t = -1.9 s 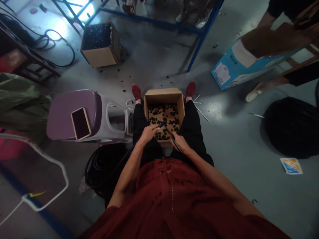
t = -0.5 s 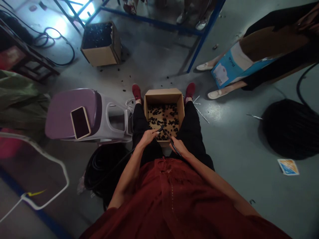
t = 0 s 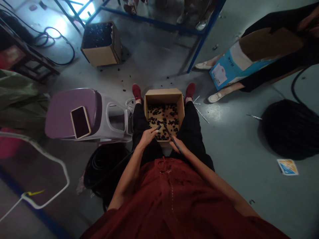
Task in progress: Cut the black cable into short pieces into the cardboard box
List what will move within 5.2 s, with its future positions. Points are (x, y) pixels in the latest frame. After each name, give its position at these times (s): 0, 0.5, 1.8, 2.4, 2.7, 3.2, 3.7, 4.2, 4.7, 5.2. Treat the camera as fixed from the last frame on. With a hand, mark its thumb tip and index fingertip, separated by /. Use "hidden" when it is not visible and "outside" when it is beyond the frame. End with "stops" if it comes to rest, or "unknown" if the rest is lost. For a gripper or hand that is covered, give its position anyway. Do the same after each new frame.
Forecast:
large scissors: (170, 135) (171, 132) (198, 110) (189, 113) (185, 110) (187, 111) (184, 115) (180, 117) (179, 120) (179, 122)
long black cable: (155, 131) (153, 129) (154, 136) (148, 145) (156, 135) (167, 126) (165, 133) (163, 133) (162, 128) (165, 137)
left hand: (158, 131)/(159, 129) (158, 130)/(159, 124) (141, 144)/(142, 142) (123, 161)/(122, 159) (152, 136)/(154, 131) (170, 129)/(172, 123) (167, 139)/(167, 132) (167, 136)/(167, 132) (163, 130)/(165, 127) (170, 139)/(172, 132)
right hand: (171, 143)/(169, 141) (172, 143)/(171, 140) (187, 116)/(191, 111) (179, 119)/(183, 114) (175, 117)/(179, 112) (176, 124)/(178, 115) (174, 126)/(176, 119) (173, 127)/(175, 119) (172, 127)/(173, 121) (171, 130)/(173, 124)

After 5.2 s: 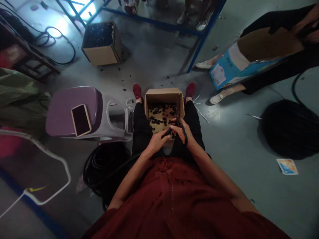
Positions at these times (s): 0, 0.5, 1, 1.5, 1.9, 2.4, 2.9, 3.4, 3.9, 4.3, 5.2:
large scissors: (179, 119) (181, 116) (180, 118) (173, 128) (172, 136) (172, 137) (171, 136) (171, 136) (174, 137) (175, 136) (173, 134)
long black cable: (165, 134) (166, 134) (167, 130) (154, 124) (155, 127) (157, 129) (159, 128) (159, 131) (163, 129) (163, 128) (159, 127)
left hand: (170, 136)/(173, 130) (170, 139)/(167, 127) (166, 134)/(168, 129) (154, 126)/(156, 121) (157, 129)/(158, 124) (159, 131)/(160, 127) (160, 131)/(160, 127) (161, 132)/(162, 128) (164, 133)/(165, 128) (165, 130)/(166, 127) (158, 131)/(160, 126)
right hand: (171, 127)/(174, 121) (174, 123)/(176, 119) (172, 125)/(173, 121) (171, 137)/(172, 130) (171, 145)/(171, 137) (170, 144)/(170, 137) (169, 145)/(169, 138) (170, 146)/(169, 139) (173, 144)/(172, 139) (173, 142)/(172, 139) (173, 141)/(170, 137)

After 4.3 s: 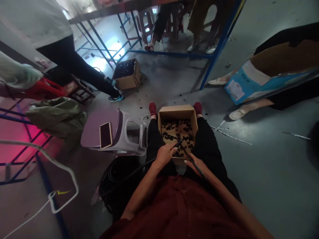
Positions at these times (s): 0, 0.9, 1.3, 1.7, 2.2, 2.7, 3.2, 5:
large scissors: (187, 155) (185, 152) (186, 154) (186, 153) (186, 153) (190, 147) (186, 149) (220, 127)
long black cable: (174, 146) (171, 144) (172, 144) (171, 144) (171, 144) (167, 142) (169, 143) (153, 182)
left hand: (176, 149)/(177, 144) (170, 148)/(172, 144) (170, 148)/(172, 143) (170, 148)/(172, 143) (170, 148)/(172, 143) (167, 146)/(168, 138) (169, 146)/(170, 139) (95, 183)/(93, 180)
right hand: (186, 161)/(185, 158) (186, 160)/(183, 156) (186, 161)/(184, 158) (187, 161)/(185, 158) (187, 160)/(185, 158) (189, 157)/(188, 156) (184, 158)/(185, 156) (210, 135)/(211, 130)

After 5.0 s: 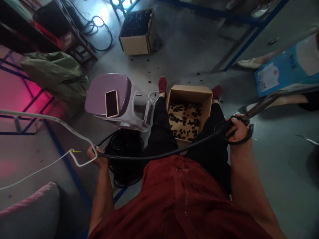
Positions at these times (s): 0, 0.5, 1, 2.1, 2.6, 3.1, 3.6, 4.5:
large scissors: (252, 114) (252, 119) hidden (206, 126) (192, 135) (191, 137) (191, 137) (198, 134)
long black cable: (159, 157) (166, 158) (173, 144) (188, 127) (176, 121) (178, 125) (180, 126) (181, 127)
left hand: (100, 148)/(98, 145) (122, 155)/(124, 155) (148, 147)/(151, 143) (185, 130)/(187, 125) (176, 123)/(178, 119) (181, 127)/(182, 124) (182, 128)/(185, 125) (183, 132)/(184, 126)

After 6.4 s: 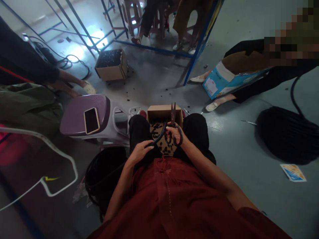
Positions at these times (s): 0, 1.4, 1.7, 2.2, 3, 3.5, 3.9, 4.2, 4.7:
large scissors: (173, 121) (168, 116) (174, 118) (179, 117) (171, 136) (171, 146) (170, 148) stops
long black cable: (158, 139) (157, 127) (160, 127) (162, 126) (151, 134) (155, 135) (158, 139) (158, 141) (156, 143)
left hand: (153, 147)/(155, 142) (157, 133)/(157, 127) (158, 130)/(161, 127) (159, 130)/(159, 127) (150, 138)/(152, 135) (154, 139)/(155, 135) (156, 144)/(159, 140) (156, 145)/(158, 141) (156, 147)/(158, 142)
right hand: (167, 128)/(169, 124) (161, 124)/(164, 120) (166, 125)/(169, 122) (173, 122)/(173, 121) (167, 141)/(168, 138) (168, 155)/(169, 149) (166, 156)/(166, 149) (166, 155)/(166, 151) (169, 156)/(167, 152)

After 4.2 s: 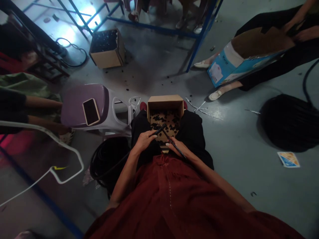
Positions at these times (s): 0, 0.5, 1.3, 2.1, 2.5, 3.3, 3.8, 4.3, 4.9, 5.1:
large scissors: (169, 139) (169, 139) (169, 139) (170, 132) (169, 123) (178, 117) (170, 129) (177, 124) (186, 117) (185, 118)
long black cable: (158, 131) (157, 134) (157, 132) (155, 131) (158, 136) (159, 135) (152, 133) (151, 135) (148, 139) (146, 138)
left hand: (156, 136)/(159, 131) (156, 138)/(158, 132) (156, 135)/(159, 132) (156, 134)/(158, 130) (161, 141)/(163, 137) (158, 141)/(159, 137) (144, 135)/(146, 136) (137, 151)/(138, 149) (132, 155)/(133, 150) (127, 154)/(129, 152)
right hand: (167, 145)/(166, 141) (170, 146)/(167, 142) (170, 145)/(168, 144) (168, 139)/(169, 138) (163, 133)/(165, 127) (169, 129)/(172, 121) (164, 138)/(166, 129) unknown

